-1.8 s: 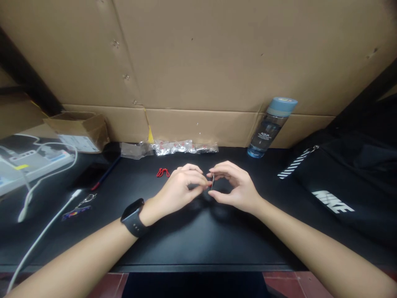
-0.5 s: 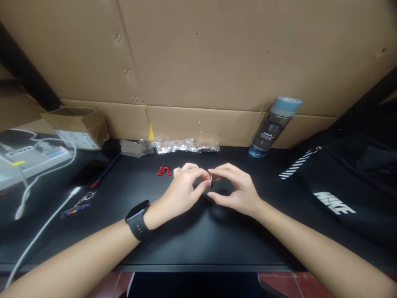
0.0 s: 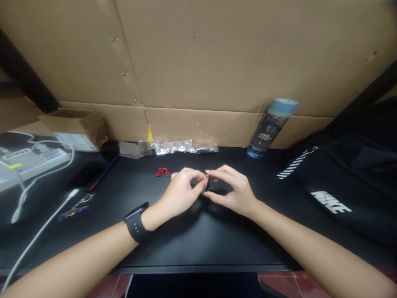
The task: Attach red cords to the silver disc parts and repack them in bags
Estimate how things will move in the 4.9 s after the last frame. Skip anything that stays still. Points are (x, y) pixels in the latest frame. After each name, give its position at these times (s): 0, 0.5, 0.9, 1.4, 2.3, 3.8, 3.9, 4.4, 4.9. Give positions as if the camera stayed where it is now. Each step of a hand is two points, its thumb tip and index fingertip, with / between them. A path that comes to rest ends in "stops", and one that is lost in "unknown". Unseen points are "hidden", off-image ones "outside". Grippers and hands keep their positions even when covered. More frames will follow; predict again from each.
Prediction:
silver disc: (207, 184) (209, 183) (210, 181) (209, 179) (207, 178) (202, 173) stops
silver disc: hidden hidden hidden hidden hidden (235, 177) (235, 177) (236, 176) (216, 172)
red cord loop: (205, 180) (212, 184) (204, 182) (203, 178) (212, 177) (203, 170) (203, 170) (203, 170) hidden
red cord loop: (167, 172) (167, 172) (167, 172) (167, 172) (167, 172) (167, 172) (167, 172) (173, 174) (202, 173)
left hand: (205, 182)/(207, 186) (208, 182)/(210, 186) (212, 188)/(209, 167) (210, 188)/(211, 172) (210, 189)/(208, 172) (181, 169)/(186, 169) (171, 165)/(175, 164) (171, 169)/(170, 172) (200, 172)/(197, 172)
right hand: (207, 192)/(206, 173) (207, 194)/(207, 174) (209, 192)/(207, 175) (215, 182)/(210, 178) (220, 178)/(219, 179) (239, 184)/(227, 174) (238, 183)/(227, 176) (236, 177)/(229, 170) (219, 182)/(217, 166)

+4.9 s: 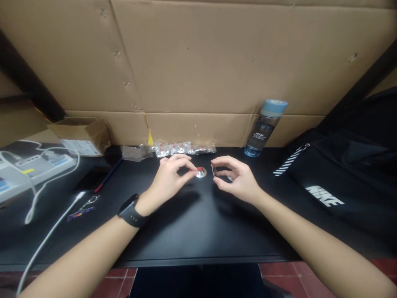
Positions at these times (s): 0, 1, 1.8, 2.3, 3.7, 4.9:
silver disc: (213, 171) (206, 177) (206, 179) (206, 179) (205, 178) (207, 182)
red cord loop: (198, 171) (202, 176) stops
left hand: (198, 171)/(195, 171) (204, 180)/(205, 179) (204, 180)/(205, 177) (204, 180)/(206, 178) (203, 176)/(203, 169) (207, 191)/(215, 176)
right hand: (216, 180)/(213, 164) (209, 189)/(207, 173) (209, 192)/(206, 173) (208, 191)/(206, 173) (207, 189)/(207, 172) (213, 180)/(209, 179)

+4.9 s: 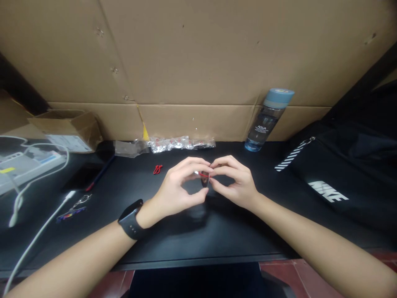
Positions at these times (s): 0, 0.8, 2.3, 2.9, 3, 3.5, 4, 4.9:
silver disc: (206, 179) (213, 178) (217, 169) stops
silver disc: hidden (232, 172) (232, 172) (235, 174) (235, 174) (232, 177) (225, 188) (224, 186)
red cord loop: (204, 175) (214, 174) (219, 167) stops
red cord loop: (159, 169) (159, 169) (159, 170) (163, 172) (164, 172) (168, 174) (187, 187) (186, 179)
left hand: (206, 189)/(215, 173) (202, 192)/(215, 180) (159, 166)/(164, 164) (162, 167)/(165, 168) (162, 167)/(165, 166) (173, 168)/(174, 168) (191, 186)/(184, 184) (185, 178)/(186, 177)
right hand: (212, 177)/(208, 176) (217, 171)/(216, 173) (226, 161)/(222, 156) (235, 180)/(229, 171) (235, 179)/(229, 171) (223, 183)/(221, 176) (223, 188)/(217, 185) (236, 191)/(221, 186)

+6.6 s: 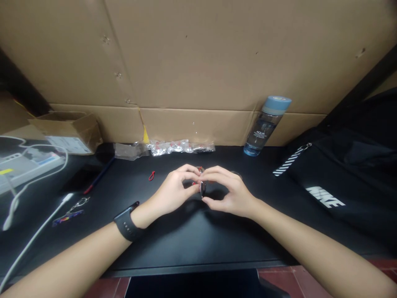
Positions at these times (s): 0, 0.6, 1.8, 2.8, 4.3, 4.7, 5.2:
silver disc: (202, 189) (203, 184) (204, 182) (200, 187) (204, 181) stops
red cord loop: (197, 183) (199, 181) (201, 182) hidden (203, 177) (198, 179) (198, 181)
left hand: (203, 185)/(204, 187) (203, 183)/(205, 184) (200, 184)/(204, 186) (204, 188)/(204, 191) (203, 175)/(204, 173) (206, 187)/(204, 171) (208, 190)/(205, 172)
right hand: (206, 197)/(199, 181) (206, 192)/(201, 176) (204, 193)/(202, 173) (206, 195)/(197, 185) (206, 192)/(203, 173) (206, 191)/(201, 173) (209, 185)/(202, 177)

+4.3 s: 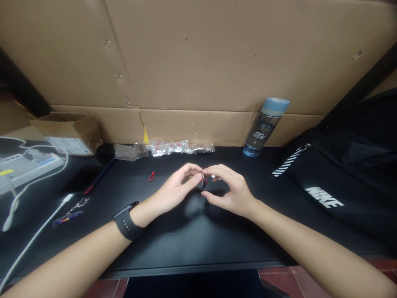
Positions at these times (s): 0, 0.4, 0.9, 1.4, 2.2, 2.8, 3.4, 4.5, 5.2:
red cord loop: (203, 177) (198, 179) (198, 181) (199, 180) (199, 181) (199, 182) (200, 185) stops
left hand: (203, 176)/(204, 173) (206, 187)/(204, 172) (208, 191)/(205, 172) (207, 190)/(205, 172) (208, 194)/(206, 175) stops
right hand: (206, 192)/(203, 174) (206, 191)/(200, 174) (209, 185)/(202, 177) (208, 190)/(201, 175) (206, 187)/(205, 177) (207, 188)/(207, 176) (207, 190)/(207, 178) (208, 187)/(205, 181) (207, 188)/(205, 189)

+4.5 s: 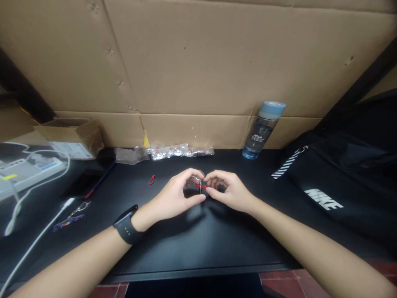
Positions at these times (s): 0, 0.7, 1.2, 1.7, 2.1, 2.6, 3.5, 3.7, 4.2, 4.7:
left hand: (205, 196)/(205, 179) (206, 199)/(206, 182) (208, 203)/(206, 179) (207, 193)/(196, 181) (204, 190)/(204, 190) (205, 193)/(203, 192) (207, 198)/(204, 187) (205, 198)/(202, 188) (202, 182)/(203, 189) (207, 196)/(202, 190)
right hand: (207, 190)/(204, 184) (206, 191)/(204, 192) (206, 203)/(199, 178) (203, 198)/(197, 178) (204, 198)/(200, 178) (203, 200)/(198, 179) (204, 200)/(197, 180) (204, 199)/(196, 180) (202, 201)/(198, 181) (203, 202)/(197, 184)

